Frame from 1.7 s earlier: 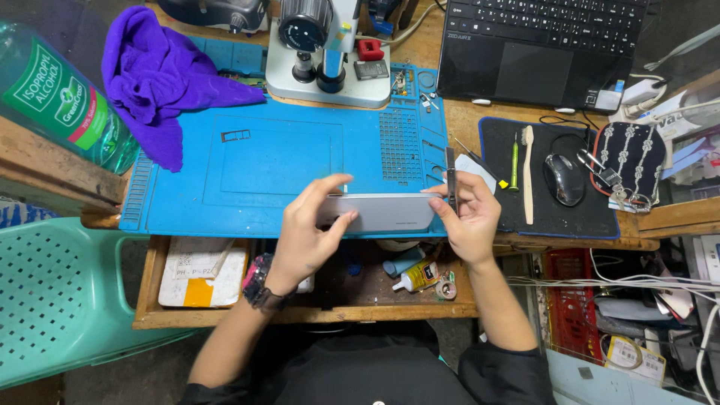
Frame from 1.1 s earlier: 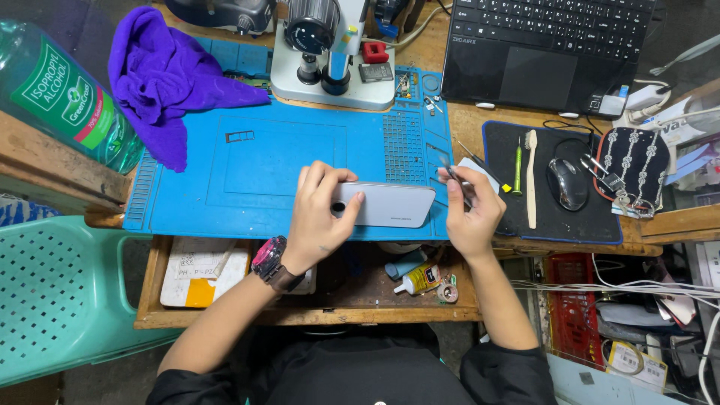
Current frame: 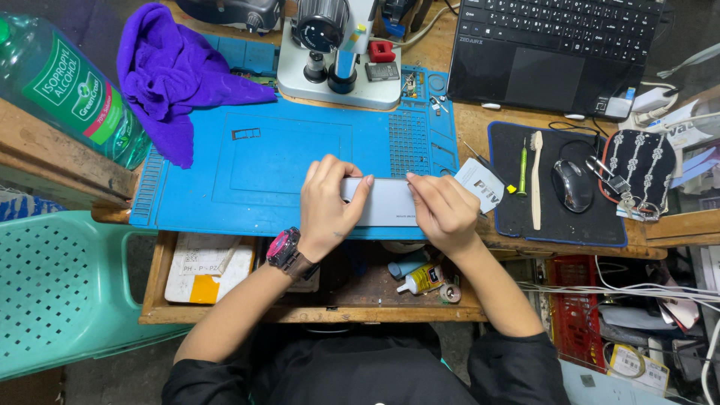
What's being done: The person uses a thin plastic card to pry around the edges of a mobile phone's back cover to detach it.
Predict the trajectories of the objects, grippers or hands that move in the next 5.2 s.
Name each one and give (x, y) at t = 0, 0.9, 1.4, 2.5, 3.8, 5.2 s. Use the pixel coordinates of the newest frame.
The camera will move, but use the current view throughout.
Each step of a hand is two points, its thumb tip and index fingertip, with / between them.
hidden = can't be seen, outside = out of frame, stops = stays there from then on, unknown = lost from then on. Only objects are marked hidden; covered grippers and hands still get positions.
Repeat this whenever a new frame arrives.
slim metal blade tool: hidden (465, 196) (462, 203) (466, 184) (472, 183) (486, 176)
right hand: (413, 182)/(412, 173) (410, 187)/(403, 179) (409, 188)/(402, 177) (404, 185)/(400, 184) (406, 184)/(400, 179) (420, 185)/(414, 184)

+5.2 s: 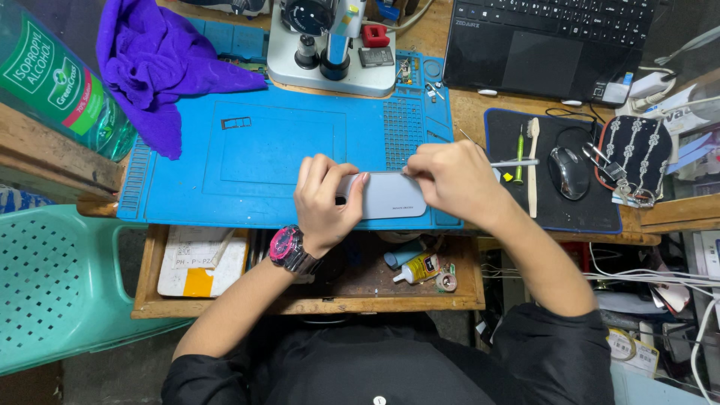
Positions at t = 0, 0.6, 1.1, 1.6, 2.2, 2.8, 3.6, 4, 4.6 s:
slim metal blade tool: (484, 165) (482, 158) (476, 194) (481, 188) (479, 151) (485, 175) (485, 155) (530, 167) (504, 149)
left hand: (363, 175)/(356, 172) (364, 174)/(356, 172) (363, 175)/(356, 173) (363, 175)/(356, 172) (362, 175)/(356, 174) (364, 178)/(356, 176) (363, 178)/(357, 177) (364, 179)/(356, 174) (380, 190)/(352, 175)
right hand: (417, 176)/(410, 174) (415, 175)/(410, 168) (415, 185)/(410, 171) (420, 184)/(419, 181) (424, 168)/(410, 164) (425, 185)/(417, 180) (429, 171)/(414, 169) (480, 140)/(479, 134) (470, 161)/(489, 159)

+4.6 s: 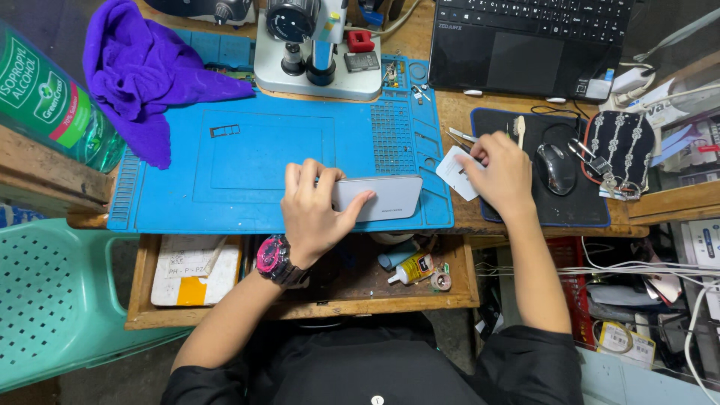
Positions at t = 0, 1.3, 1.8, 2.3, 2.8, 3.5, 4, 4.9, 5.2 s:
thin white plastic card: (460, 172) (407, 213) (407, 213) (408, 210) (404, 212) (403, 212) (402, 212) (397, 213) (396, 213)
right hand: (457, 161)/(474, 159) (404, 214)/(399, 198) (405, 210)/(398, 195) (410, 208)/(402, 193) (401, 206)/(397, 194) (410, 211)/(399, 195) (406, 209)/(398, 194) (413, 215)/(394, 196) (407, 214)/(391, 197)

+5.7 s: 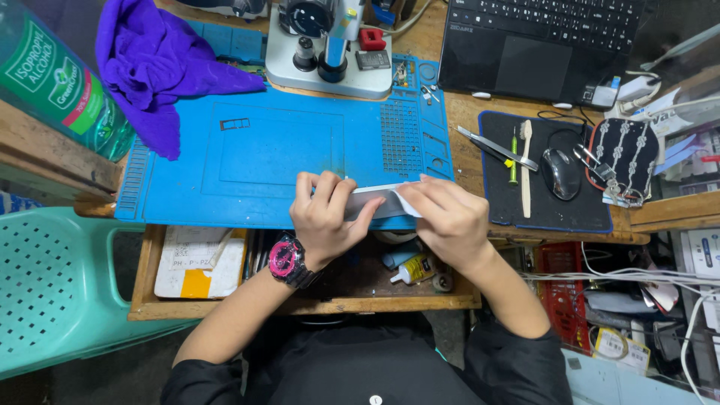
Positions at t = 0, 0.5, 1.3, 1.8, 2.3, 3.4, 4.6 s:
silver-white smartphone: (376, 202) (385, 193) (370, 259) (357, 250) (354, 249) (360, 250) (363, 248)
thin white plastic card: (414, 202) (470, 201) (433, 219) (433, 221) (409, 242) stops
left hand: (377, 196)/(352, 184) (369, 184)/(344, 184) (381, 244)/(389, 218) (361, 234)/(377, 218) (359, 233)/(364, 214) (370, 239)/(373, 224) (373, 243)/(375, 231)
right hand: (425, 203)/(404, 184) (448, 199)/(467, 179) (419, 216)/(430, 198) (406, 226)/(408, 210) (386, 233)/(391, 231) (387, 231)/(397, 239) (387, 231)/(394, 230)

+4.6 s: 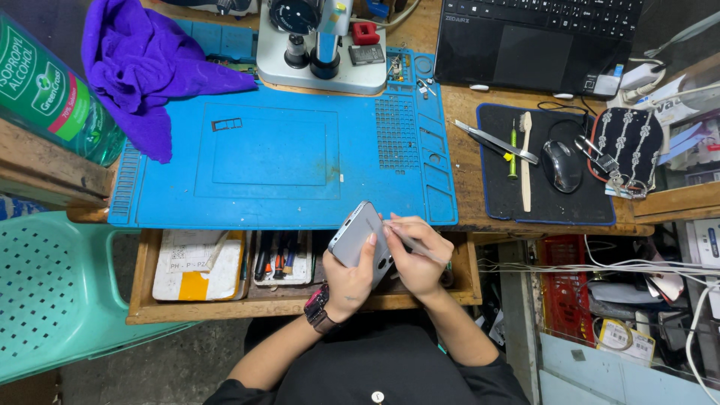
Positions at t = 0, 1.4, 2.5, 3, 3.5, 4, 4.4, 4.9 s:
thin white plastic card: (411, 241) (410, 240) (407, 239) (409, 237) (411, 226) (428, 214) (430, 201) (428, 225)
left hand: (373, 239)/(375, 226) (360, 224)/(361, 204) (359, 223)/(360, 204) (361, 222)/(363, 205) (363, 222)/(365, 206) (358, 218)/(357, 197) (356, 230)/(341, 181) (343, 216)/(341, 179)
right hand: (386, 227)/(394, 226) (389, 230)/(396, 233) (385, 230)/(392, 229) (384, 226)/(390, 226) (387, 221)/(393, 222) (402, 215)/(406, 204) (419, 210)/(411, 200) (414, 228)/(410, 206)

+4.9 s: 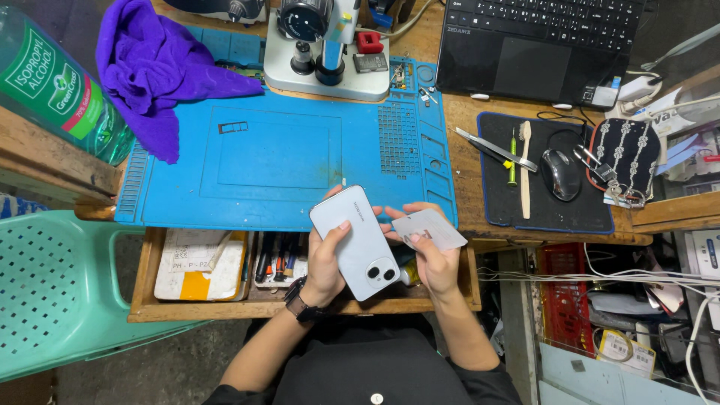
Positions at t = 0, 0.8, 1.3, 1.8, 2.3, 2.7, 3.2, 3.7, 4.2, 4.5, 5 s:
silver-white smartphone: (356, 243) (357, 245) (366, 252) (371, 254) (374, 259) (374, 259) (377, 259) (382, 260) (374, 267) stops
thin white plastic card: (429, 231) (444, 247) (452, 195) (426, 185) stops
left hand: (345, 221)/(343, 185) (336, 217)/(347, 186) (317, 212)/(364, 193) (331, 235)/(375, 208) (342, 263)/(378, 227) (347, 274)/(379, 233) (364, 292)/(387, 241) (372, 295)/(392, 243) (329, 226)/(371, 225) (333, 214)/(372, 219) (335, 210)/(371, 216)
right hand: (415, 234)/(411, 211) (462, 259)/(442, 234) (414, 206)/(440, 174) (408, 228)/(416, 222) (397, 233)/(404, 228) (397, 237)/(403, 232) (393, 238)/(402, 232) (398, 238)/(407, 235) (400, 253)/(388, 226) (409, 266)/(392, 235) (408, 265)/(393, 230)

